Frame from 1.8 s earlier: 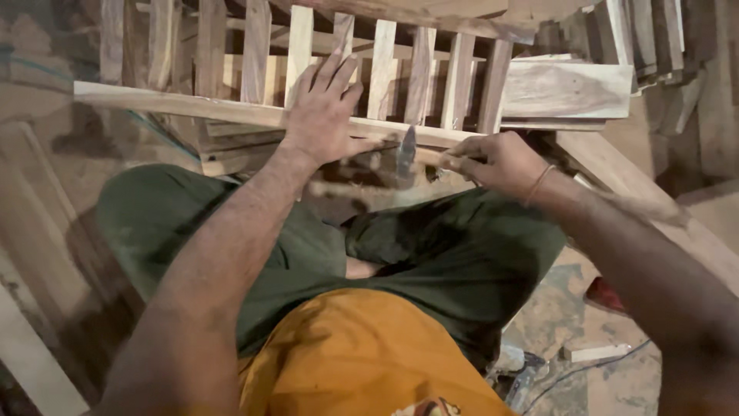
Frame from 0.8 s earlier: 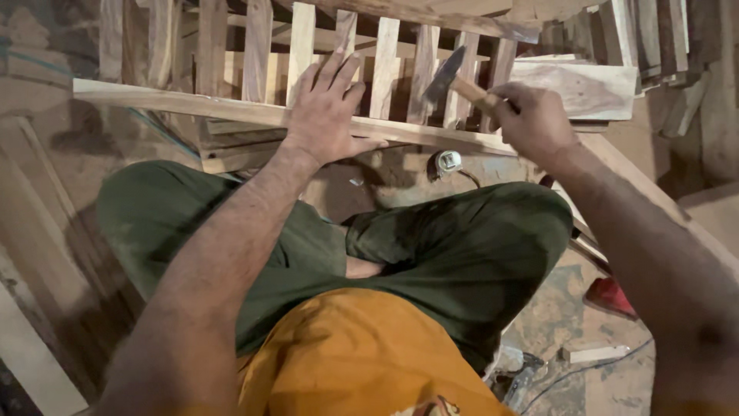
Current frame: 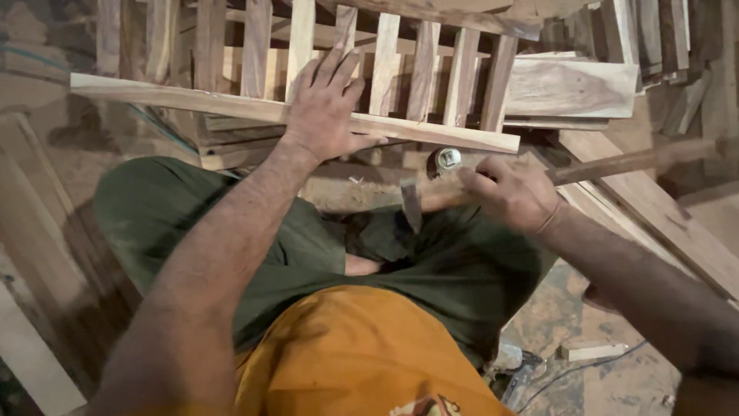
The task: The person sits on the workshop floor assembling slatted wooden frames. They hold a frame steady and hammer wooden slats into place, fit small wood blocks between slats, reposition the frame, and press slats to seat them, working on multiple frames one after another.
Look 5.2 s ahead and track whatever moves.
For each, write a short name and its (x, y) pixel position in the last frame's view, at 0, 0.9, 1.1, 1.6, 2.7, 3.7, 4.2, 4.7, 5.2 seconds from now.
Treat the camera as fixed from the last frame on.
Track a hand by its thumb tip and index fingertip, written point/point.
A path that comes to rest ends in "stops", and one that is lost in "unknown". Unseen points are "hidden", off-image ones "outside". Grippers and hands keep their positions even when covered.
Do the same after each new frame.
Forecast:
hammer with long wooden handle: (543, 179) (533, 169) (555, 130) (527, 112) (548, 159) (535, 181) (537, 173) (540, 137) (555, 120)
right hand: (469, 196)/(462, 178) (466, 174)/(456, 152) (506, 123)/(507, 111) (496, 95)/(500, 84) (464, 167)/(465, 140) (453, 190)/(445, 173) (471, 179)/(449, 164) (522, 116)/(517, 118) (524, 98)/(520, 96)

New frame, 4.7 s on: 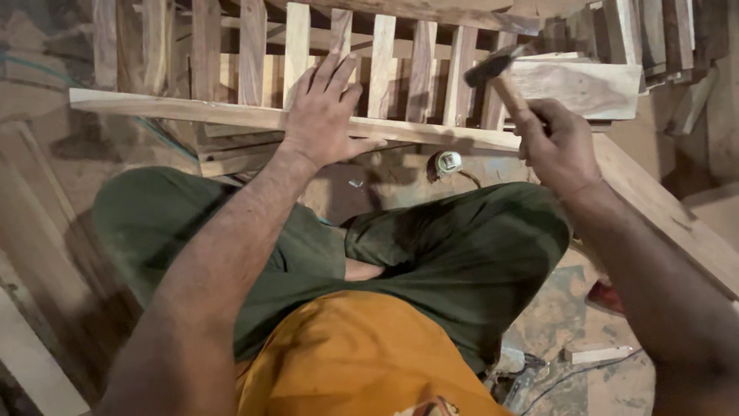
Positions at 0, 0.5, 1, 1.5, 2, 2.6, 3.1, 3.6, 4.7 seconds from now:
hammer with long wooden handle: (540, 139) (556, 121) (534, 135) (558, 186) (553, 144) (562, 173) (584, 111) (538, 139) (552, 130)
right hand: (522, 118)/(518, 119) (524, 99)/(520, 98) (498, 130)/(500, 119) (480, 203)/(480, 184) (515, 118)/(522, 109) (482, 180)/(476, 162) (553, 103)/(552, 91) (508, 121)/(504, 115) (517, 107)/(511, 104)

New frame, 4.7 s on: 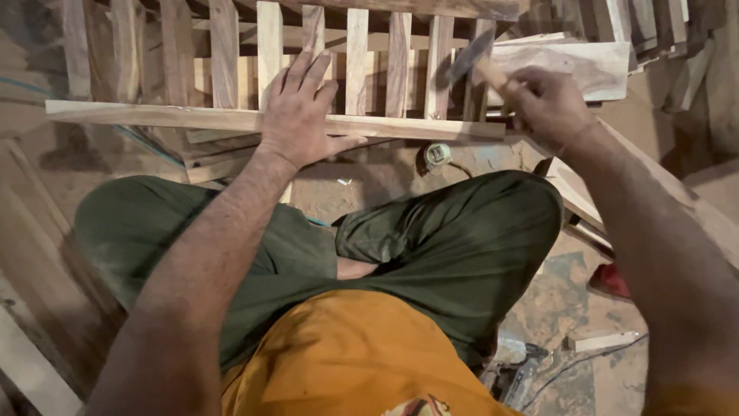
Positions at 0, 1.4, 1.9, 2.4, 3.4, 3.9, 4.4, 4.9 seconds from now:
hammer with long wooden handle: (543, 116) (555, 182) (553, 138) (538, 185) (565, 166) (568, 185) (533, 197) (526, 208)
left hand: (361, 143)/(332, 86) (361, 141)/(330, 85) (356, 141)/(332, 86) (358, 143)/(328, 86) (360, 142)/(329, 84) (356, 139)/(328, 85) (345, 136)/(322, 81) (338, 139)/(319, 85)
right hand: (505, 94)/(500, 90) (470, 189)/(453, 175) (523, 73)/(515, 73) (470, 185)/(456, 164) (478, 185)/(468, 171) (553, 159)/(555, 158) (455, 154)/(465, 119) (404, 174)/(415, 123)

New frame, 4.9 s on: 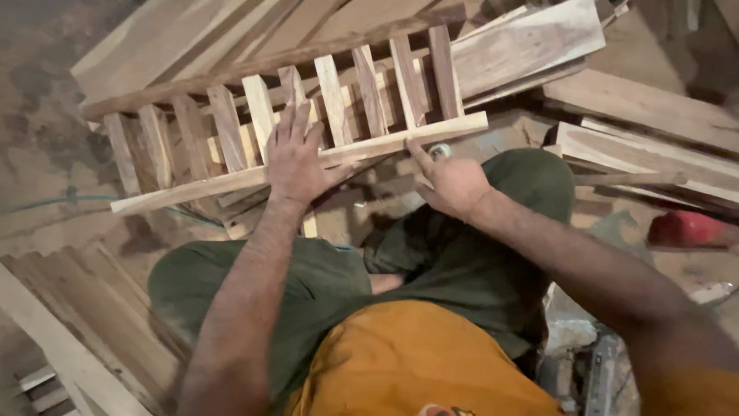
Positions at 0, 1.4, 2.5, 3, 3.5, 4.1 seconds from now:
hammer with long wooden handle: (548, 181) (599, 181) stops
short pale wooden block: (710, 294) (710, 294) (687, 296) (627, 146) (440, 104) (449, 94)
left hand: (349, 169)/(318, 127) (313, 159)/(288, 129) (315, 114)/(278, 92) (388, 151)/(374, 101) (416, 154)/(396, 97) (444, 133)/(437, 90)
right hand: (418, 182)/(414, 133) (427, 149)/(434, 130) (636, 283)/(652, 298) (620, 165)/(608, 148) (423, 98)/(435, 88) (444, 91)/(458, 97)

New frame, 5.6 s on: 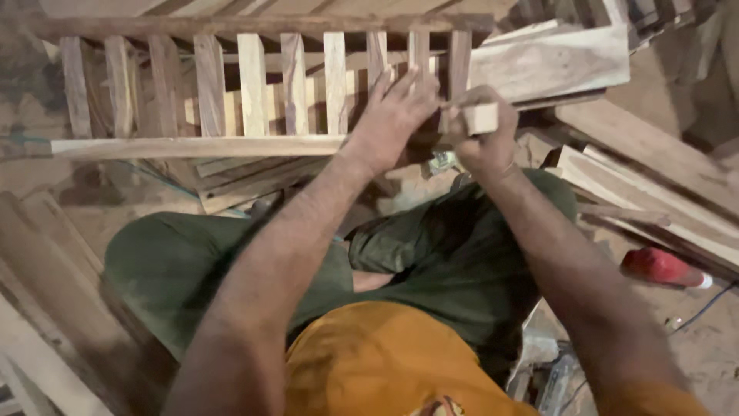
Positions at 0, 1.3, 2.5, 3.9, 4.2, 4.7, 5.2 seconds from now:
short pale wooden block: (473, 120) (430, 114) (454, 112) (460, 120) (467, 103) (461, 67) (529, 53)
left hand: (397, 127)/(441, 90) (435, 164)/(431, 88) (430, 168)/(431, 87) (428, 170)/(430, 97) (429, 169)/(426, 93) (434, 163)/(428, 89) (434, 164)/(416, 110)
right hand: (458, 107)/(458, 105) (405, 117)/(425, 101) (464, 89)/(449, 94) (489, 100)/(462, 108) (505, 73)/(469, 91) (491, 31)/(466, 49) (577, 20)/(527, 26)

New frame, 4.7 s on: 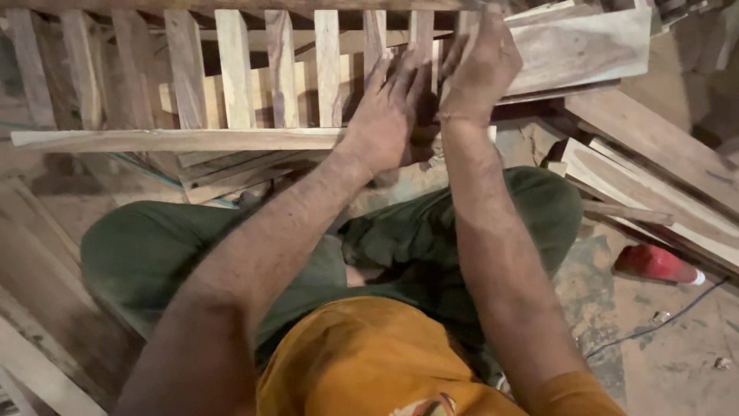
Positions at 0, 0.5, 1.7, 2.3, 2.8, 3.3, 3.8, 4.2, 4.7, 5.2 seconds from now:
short pale wooden block: (464, 49) (541, 38) (448, 140) (435, 80) (450, 85) (458, 100) (457, 92) (461, 82) (457, 87) (457, 73)
left hand: (432, 151)/(428, 71) (431, 152)/(414, 94) (408, 109)/(436, 76) (396, 89)/(415, 29) (382, 103)/(409, 40) (418, 129)/(420, 62) (410, 119)/(424, 59) (438, 128)/(432, 63) (440, 117)/(445, 71) (443, 139)/(422, 48)
right hand: (499, 10)/(471, 28) (597, 2)/(540, 6) (469, 150)/(441, 139) (470, 50)/(438, 61) (480, 63)/(454, 69) (457, 86)/(438, 89) (469, 65)/(449, 81) (457, 69)/(448, 77) (449, 82)/(435, 73) (460, 51)/(442, 72)

